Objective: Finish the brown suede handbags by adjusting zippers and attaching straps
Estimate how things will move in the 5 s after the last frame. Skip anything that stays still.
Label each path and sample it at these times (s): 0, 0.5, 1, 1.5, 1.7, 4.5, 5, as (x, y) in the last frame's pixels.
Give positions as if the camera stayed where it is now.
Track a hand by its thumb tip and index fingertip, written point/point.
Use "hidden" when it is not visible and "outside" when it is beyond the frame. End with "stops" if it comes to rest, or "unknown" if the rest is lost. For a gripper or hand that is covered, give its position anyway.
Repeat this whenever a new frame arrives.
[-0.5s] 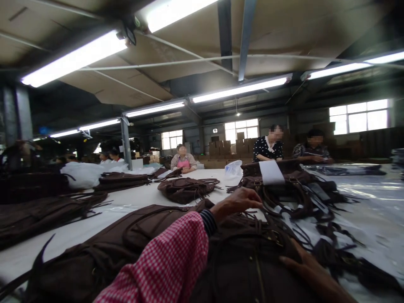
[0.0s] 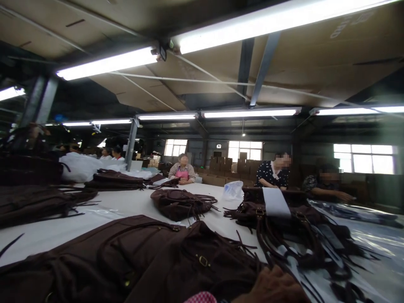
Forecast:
brown suede handbag with gold zipper and beige lining: (243, 290) outside outside outside outside outside outside
left hand: outside/(301, 302) outside outside outside outside outside outside

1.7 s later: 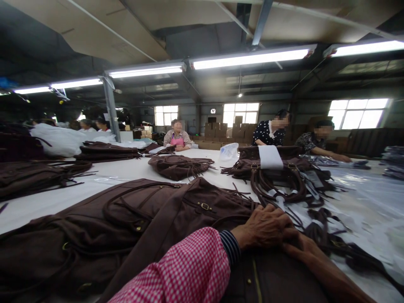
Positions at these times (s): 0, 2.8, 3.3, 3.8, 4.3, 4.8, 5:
brown suede handbag with gold zipper and beige lining: (270, 274) (263, 265) (273, 265) (279, 290) (282, 298) outside outside
left hand: (295, 237)/(290, 229) (300, 244)/(287, 228) (296, 241)/(293, 232) (320, 269)/(303, 261) (310, 233)/(288, 242) (287, 249)/(264, 246) (280, 261)/(283, 256)

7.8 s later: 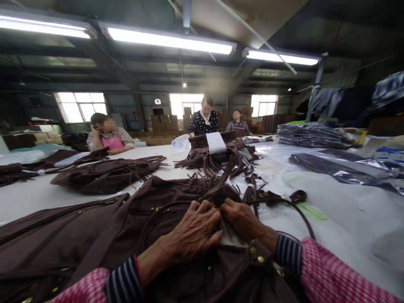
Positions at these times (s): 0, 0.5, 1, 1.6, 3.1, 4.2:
brown suede handbag with gold zipper and beige lining: (224, 265) (230, 268) (228, 273) (225, 271) (225, 264) (222, 256)
left hand: (221, 235)/(219, 229) (229, 241)/(226, 238) (224, 230)/(217, 236) (225, 229)/(227, 226) (222, 224)/(221, 226) (213, 240)/(221, 221)
right hand: (225, 213)/(224, 216) (222, 212)/(220, 213) (227, 209)/(227, 214) (232, 227)/(234, 233) (275, 211)/(274, 217) (319, 206)/(320, 210)

